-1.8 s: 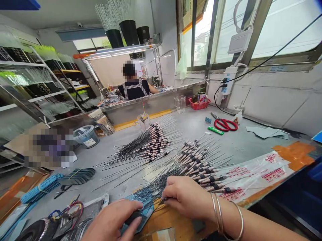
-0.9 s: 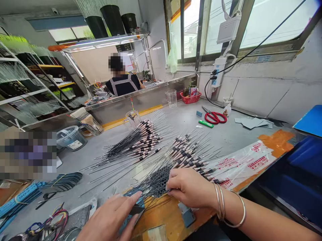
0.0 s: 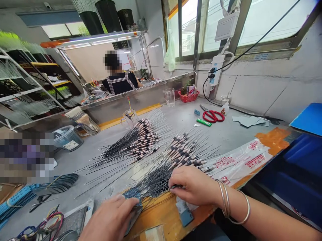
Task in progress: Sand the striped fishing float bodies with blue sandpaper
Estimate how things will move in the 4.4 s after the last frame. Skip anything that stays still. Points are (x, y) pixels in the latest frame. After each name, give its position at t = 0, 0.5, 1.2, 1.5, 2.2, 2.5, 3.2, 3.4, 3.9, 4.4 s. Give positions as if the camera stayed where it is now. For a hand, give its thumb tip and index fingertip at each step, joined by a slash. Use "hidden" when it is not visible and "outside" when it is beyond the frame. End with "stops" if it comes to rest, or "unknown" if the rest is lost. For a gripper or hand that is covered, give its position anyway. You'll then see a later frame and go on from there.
striped fishing float: (174, 187) (172, 189) (172, 189) (175, 187) (182, 184) (183, 183) (185, 182) (187, 180) (191, 179) (193, 180)
folded blue-gray sandpaper piece: (135, 211) (150, 199) (165, 191) (169, 189) (176, 186) (178, 185) (181, 184) (183, 183) hidden hidden
small blue sandpaper piece: hidden (174, 189) (179, 188) (184, 186) (191, 182) (192, 181) (194, 180) (195, 179) (197, 179) (199, 178)
left hand: (130, 210)/(138, 206) (149, 203)/(156, 200) (164, 193)/(171, 191) (168, 191)/(175, 191) (174, 189)/(182, 186) (177, 188)/(184, 185) (181, 186)/(188, 182) (182, 185)/(189, 181) (186, 184)/(193, 183) (193, 181)/(196, 188)
right hand: (173, 191)/(173, 191) (175, 191)/(175, 191) (185, 188)/(176, 188) (190, 186)/(179, 186) (195, 183)/(188, 184) (197, 182)/(190, 184) (200, 180)/(193, 183) (200, 179)/(194, 182) (202, 178)/(197, 181) (206, 178)/(199, 180)

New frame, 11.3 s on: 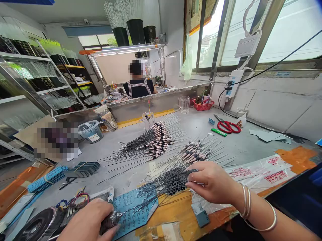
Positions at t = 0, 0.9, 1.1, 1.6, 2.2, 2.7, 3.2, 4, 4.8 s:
striped fishing float: (194, 177) (194, 178) (193, 178) (187, 183) (198, 177) (198, 178) (203, 177) (205, 180) (205, 180)
folded blue-gray sandpaper piece: hidden hidden hidden hidden (171, 170) (189, 171) (192, 171) (196, 173) (196, 173)
small blue sandpaper piece: (191, 172) (192, 173) (191, 173) (186, 177) hidden hidden hidden hidden hidden
folded blue sandpaper pad: (202, 218) (202, 218) (202, 218) (202, 218) (206, 219) (222, 178) (217, 164) (213, 169) (212, 169)
left hand: (118, 221)/(112, 221) (117, 221)/(110, 225) (118, 221)/(110, 225) (108, 223)/(108, 228) (173, 187)/(173, 178) (192, 184)/(194, 179) (197, 180)/(197, 179) (202, 182)/(202, 179) (203, 181)/(203, 177)
right hand: (189, 181)/(195, 186) (190, 183)/(196, 186) (189, 183)/(196, 187) (186, 185)/(188, 188) (201, 227)/(201, 223) (229, 189)/(226, 190) (220, 172)/(219, 177) (215, 179)/(212, 183) (215, 181)/(216, 185)

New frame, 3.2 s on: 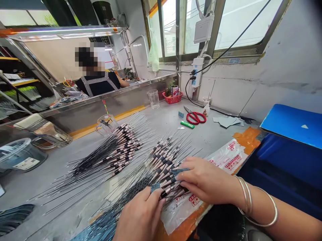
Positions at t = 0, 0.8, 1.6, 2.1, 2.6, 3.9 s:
folded blue sandpaper pad: (179, 173) (177, 179) (176, 178) (177, 176) (176, 178) (175, 179)
left hand: (160, 199)/(162, 194) (163, 202)/(166, 194) (164, 201)/(167, 191) (164, 201)/(168, 191) (165, 201)/(168, 191) (163, 203)/(167, 194)
right hand: (183, 182)/(183, 187) (179, 191)/(177, 195) (179, 193)/(181, 198) (179, 191)/(178, 195) (178, 192)/(178, 196) (179, 191)/(174, 196)

